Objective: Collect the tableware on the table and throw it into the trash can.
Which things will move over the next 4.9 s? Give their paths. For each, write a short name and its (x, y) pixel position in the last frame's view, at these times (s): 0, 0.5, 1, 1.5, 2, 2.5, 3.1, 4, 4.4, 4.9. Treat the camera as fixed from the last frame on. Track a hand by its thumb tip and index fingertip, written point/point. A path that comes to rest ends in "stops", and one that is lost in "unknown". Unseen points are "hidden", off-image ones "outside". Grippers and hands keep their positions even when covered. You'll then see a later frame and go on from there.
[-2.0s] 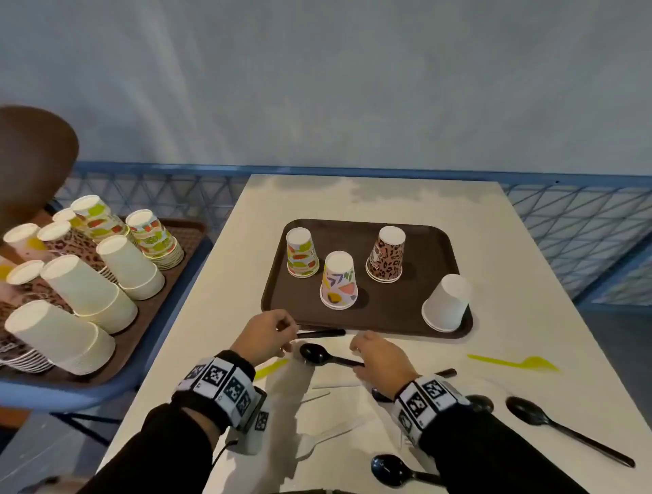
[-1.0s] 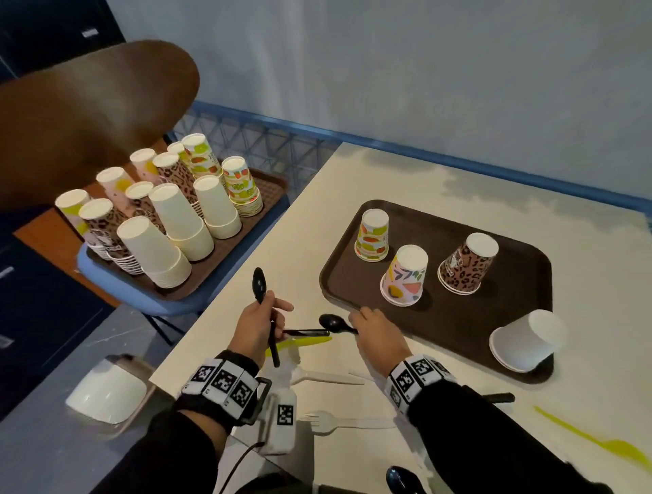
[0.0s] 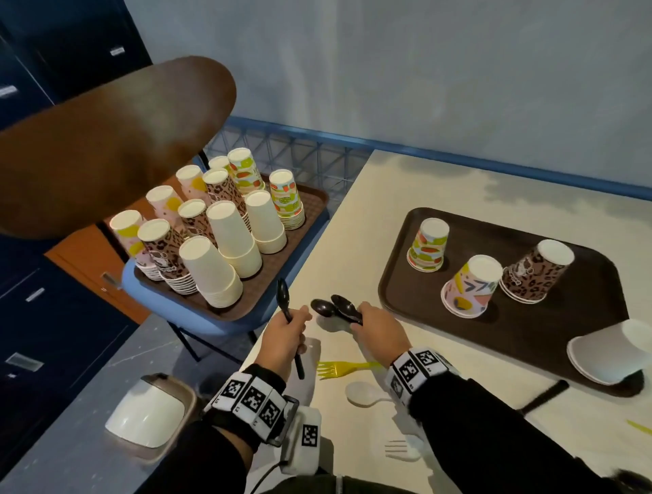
bunch of black plastic spoons: (288, 318) (321, 305) (310, 312) (292, 321) (365, 330) (432, 330) (467, 343) (487, 353) (498, 359) (489, 355)
black plastic spoon: (540, 399) (540, 399) (540, 399) (540, 399) (540, 399) (495, 405) (580, 403) (589, 425) (585, 416) (605, 423)
black plastic spoon: (603, 478) (603, 478) (603, 478) (603, 478) (603, 478) (603, 478) (603, 478) (603, 478) (546, 455) (567, 469)
yellow plastic fork: (346, 368) (346, 368) (357, 362) (346, 363) (361, 310) (413, 339) (432, 350) (448, 358) (456, 361) (449, 361)
white plastic spoon: (369, 394) (369, 394) (369, 394) (353, 345) (385, 332) (424, 317) (456, 329) (477, 342) (484, 348) (478, 347)
left hand: (306, 305)/(310, 317) (329, 295)/(345, 310) (320, 297)/(322, 320) (311, 310)/(303, 327) (409, 326)/(386, 339) (452, 322)/(440, 341) (490, 350)/(467, 360) (509, 367)/(482, 372) (519, 374)/(492, 378) (509, 372)/(482, 377)
right hand: (350, 322)/(357, 318) (336, 335)/(333, 319) (384, 384)/(382, 373) (365, 368)/(368, 353) (381, 348)/(382, 345) (526, 398)/(507, 383) (615, 436)/(615, 442) (598, 462)/(603, 472) (596, 461)/(619, 463) (621, 460)/outside

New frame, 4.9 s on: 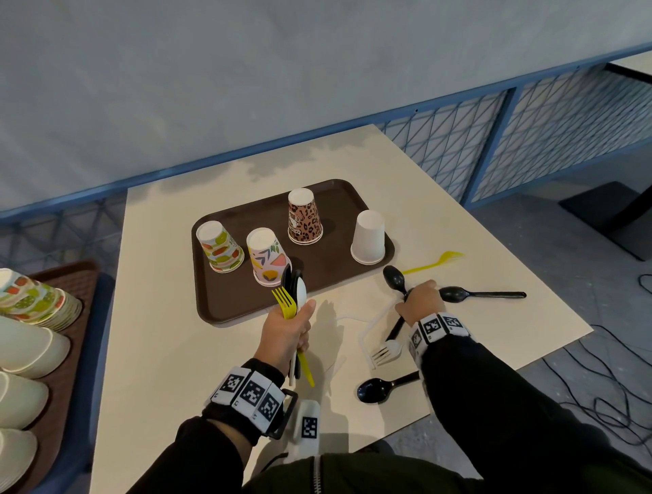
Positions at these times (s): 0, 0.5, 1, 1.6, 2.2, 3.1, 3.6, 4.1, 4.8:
bunch of black plastic spoons: (292, 300) (299, 299) (312, 305) (306, 309) (288, 308) (317, 286) (306, 287) (288, 293) (278, 297)
black plastic spoon: (397, 281) (443, 247) (459, 279) (437, 280) (392, 360) hidden hidden hidden hidden
black plastic spoon: (397, 326) (443, 271) (466, 291) (446, 286) (398, 368) hidden hidden hidden hidden
black plastic spoon: (479, 294) (479, 294) (466, 298) (436, 287) (395, 369) hidden hidden hidden hidden
yellow plastic fork: (292, 323) (297, 321) (309, 324) (304, 329) (287, 329) hidden hidden hidden hidden
white plastic spoon: (302, 296) (308, 295) (320, 298) (315, 303) (297, 300) hidden hidden hidden hidden
bunch of white plastic cutlery: (389, 351) (389, 351) (389, 351) (389, 351) hidden hidden (394, 331) (411, 298) (376, 318)
left hand: (313, 301)/(296, 320) (317, 301)/(301, 316) (329, 304)/(316, 320) (323, 309)/(310, 326) (309, 304)/(290, 324) (339, 274)/(335, 272) (327, 277)/(319, 292) (306, 283)/(300, 292) (297, 289)/(290, 298)
right hand: (403, 298)/(440, 283) (442, 249)/(436, 253) (470, 299)/(474, 296) (444, 292)/(449, 296) (398, 376)/(396, 363) (336, 315)/(335, 302) (407, 344)/(405, 335) (426, 302)/(424, 298) (383, 320)/(377, 312)

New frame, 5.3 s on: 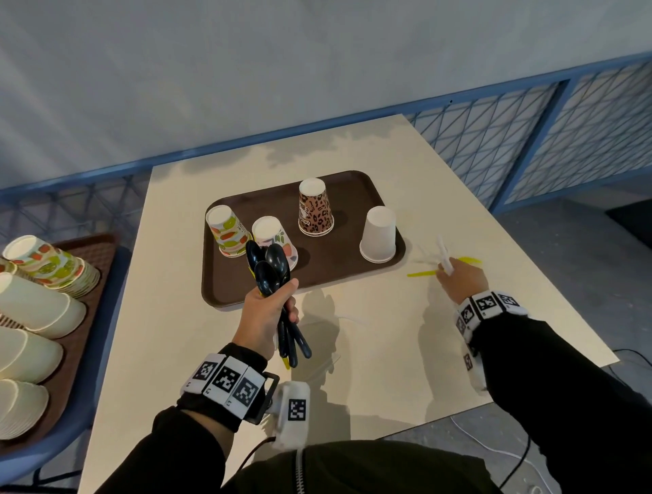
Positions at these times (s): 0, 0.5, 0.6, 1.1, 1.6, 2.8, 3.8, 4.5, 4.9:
bunch of black plastic spoons: (276, 288) (250, 297) (247, 297) (218, 326) (182, 389) outside outside outside hidden
bunch of white plastic cutlery: (444, 260) (465, 260) (465, 263) (324, 297) (285, 319) outside outside outside hidden
yellow plastic fork: (440, 270) (463, 276) (458, 268) (323, 299) (285, 308) outside hidden hidden hidden
left hand: (297, 280)/(290, 288) (270, 287)/(261, 296) (267, 288)/(259, 298) (235, 312)/(229, 323) (198, 370)/(197, 382) outside outside outside outside
right hand: (440, 269)/(443, 271) (462, 285)/(484, 275) (464, 283)/(475, 288) (330, 307)/(329, 298) (299, 324)/(300, 310) outside outside outside outside

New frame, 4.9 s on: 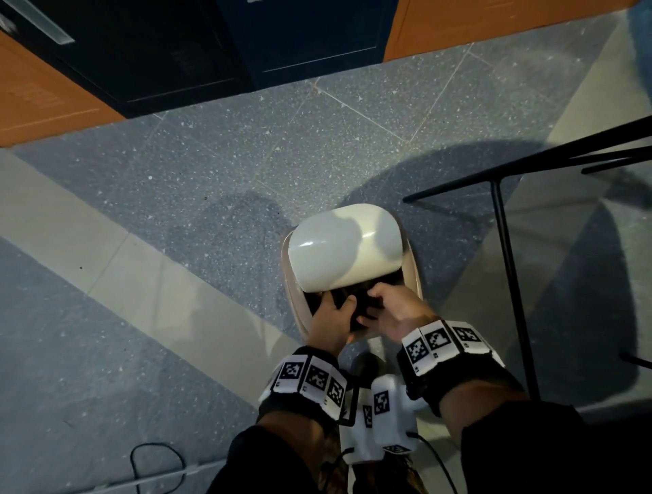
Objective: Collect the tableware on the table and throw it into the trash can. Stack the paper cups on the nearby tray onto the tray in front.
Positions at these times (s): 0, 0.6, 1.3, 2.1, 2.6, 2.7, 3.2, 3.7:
white trash can swing lid: (345, 247) (335, 270) stops
left hand: (358, 295)/(346, 284) (362, 412)/(367, 359) unknown
right hand: (368, 297)/(361, 291) (395, 387)/(383, 376) unknown

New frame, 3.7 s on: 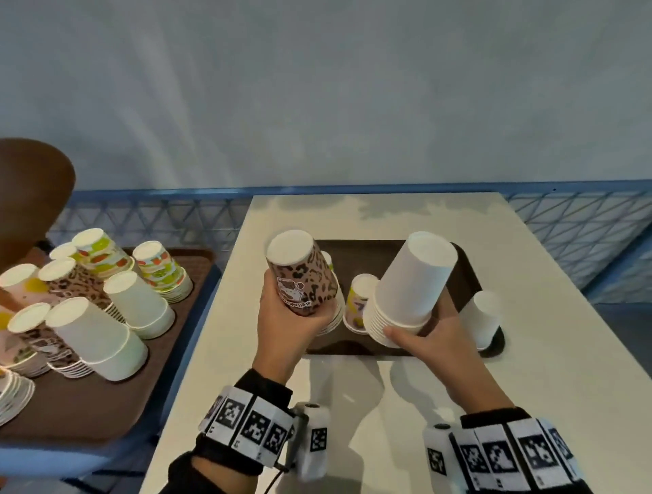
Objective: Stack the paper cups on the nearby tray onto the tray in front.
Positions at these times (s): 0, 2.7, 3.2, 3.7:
stack of leopard-print paper cups: (304, 280) (426, 256) stops
stack of white paper cups: (410, 288) (495, 310) stops
stack of pink and yellow patterned paper cups: (10, 395) (10, 395) outside (24, 384)

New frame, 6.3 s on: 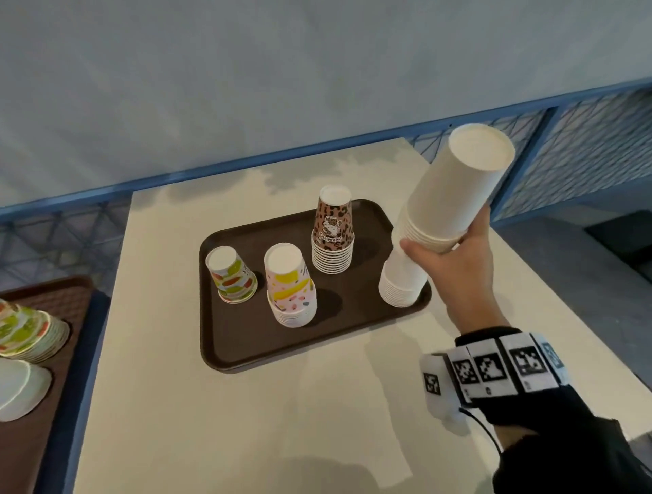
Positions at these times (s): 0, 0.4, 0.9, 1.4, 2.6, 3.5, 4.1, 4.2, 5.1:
stack of white paper cups: (400, 258) (408, 247) (417, 236) stops
stack of leopard-print paper cups: outside outside outside outside outside (136, 294) (312, 153) (322, 163) (327, 206)
stack of white paper cups: (20, 389) (20, 389) (20, 389) (20, 389) outside (219, 287) (417, 233) (429, 231) hidden

